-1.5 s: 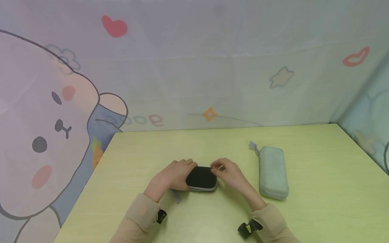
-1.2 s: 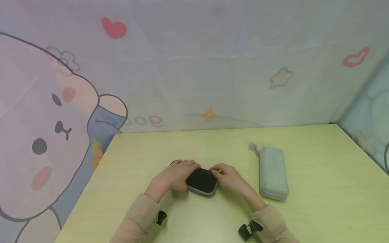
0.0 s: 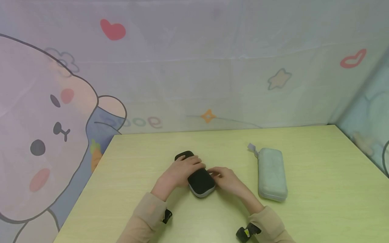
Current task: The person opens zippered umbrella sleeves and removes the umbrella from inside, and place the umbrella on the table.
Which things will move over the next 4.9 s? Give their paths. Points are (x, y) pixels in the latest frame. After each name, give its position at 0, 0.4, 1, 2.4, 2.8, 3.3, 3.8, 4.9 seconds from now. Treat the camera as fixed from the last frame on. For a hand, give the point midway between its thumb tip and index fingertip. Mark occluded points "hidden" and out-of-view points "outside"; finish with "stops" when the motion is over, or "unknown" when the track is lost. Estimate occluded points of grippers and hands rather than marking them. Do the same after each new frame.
left hand: (195, 170) (195, 169) (197, 169) (209, 178) (207, 177) (206, 177) (206, 178) (199, 174)

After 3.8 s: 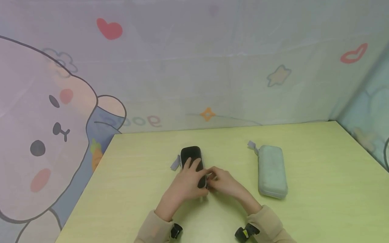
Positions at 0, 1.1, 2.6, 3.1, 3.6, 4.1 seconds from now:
black zippered case with gray lining: (194, 169) (192, 168) (187, 170) (186, 171) stops
left hand: (206, 176) (199, 173) (179, 164) (175, 160) (172, 159) (170, 160)
right hand: (205, 174) (205, 173) (204, 173) (200, 166) (195, 164) (190, 164)

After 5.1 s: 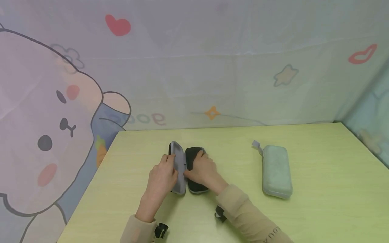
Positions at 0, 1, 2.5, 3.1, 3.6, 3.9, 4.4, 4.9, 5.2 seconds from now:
black folded umbrella: (196, 169) (196, 168) (197, 164) (202, 163) (207, 162) (212, 162) (215, 164) (217, 166) (218, 168)
right hand: (192, 158) (194, 157) (192, 151) (197, 149) (203, 148) (207, 148) (210, 149) (211, 151) (212, 154)

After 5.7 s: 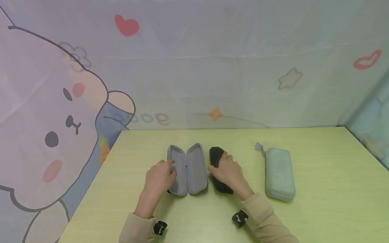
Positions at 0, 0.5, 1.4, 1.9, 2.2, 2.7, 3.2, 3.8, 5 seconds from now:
left hand: (174, 164) (174, 164) (174, 164) (173, 163) (174, 162) (178, 161) (187, 162) (201, 165) (232, 177)
right hand: (216, 157) (216, 157) (216, 159) (216, 159) (216, 160) (217, 163) (219, 160) (226, 162) (255, 162)

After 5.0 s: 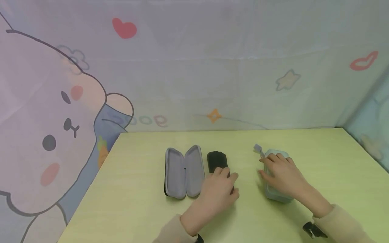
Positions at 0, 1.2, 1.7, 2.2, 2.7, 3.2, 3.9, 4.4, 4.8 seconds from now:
left hand: (231, 178) (252, 175) (260, 178) (270, 180) (274, 179) (277, 181) stops
right hand: (254, 164) (263, 154) (263, 152) (260, 147) (257, 148) (257, 151) (257, 152) (259, 152) (257, 149)

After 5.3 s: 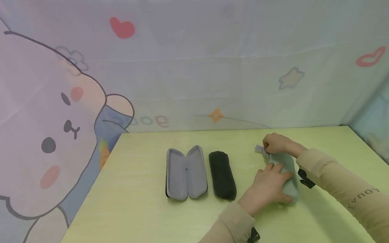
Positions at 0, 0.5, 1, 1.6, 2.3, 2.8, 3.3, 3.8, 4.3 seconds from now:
right hand: (260, 149) (263, 148) (261, 148) (266, 145) (269, 145) (263, 147) (264, 148) (265, 147) (267, 147)

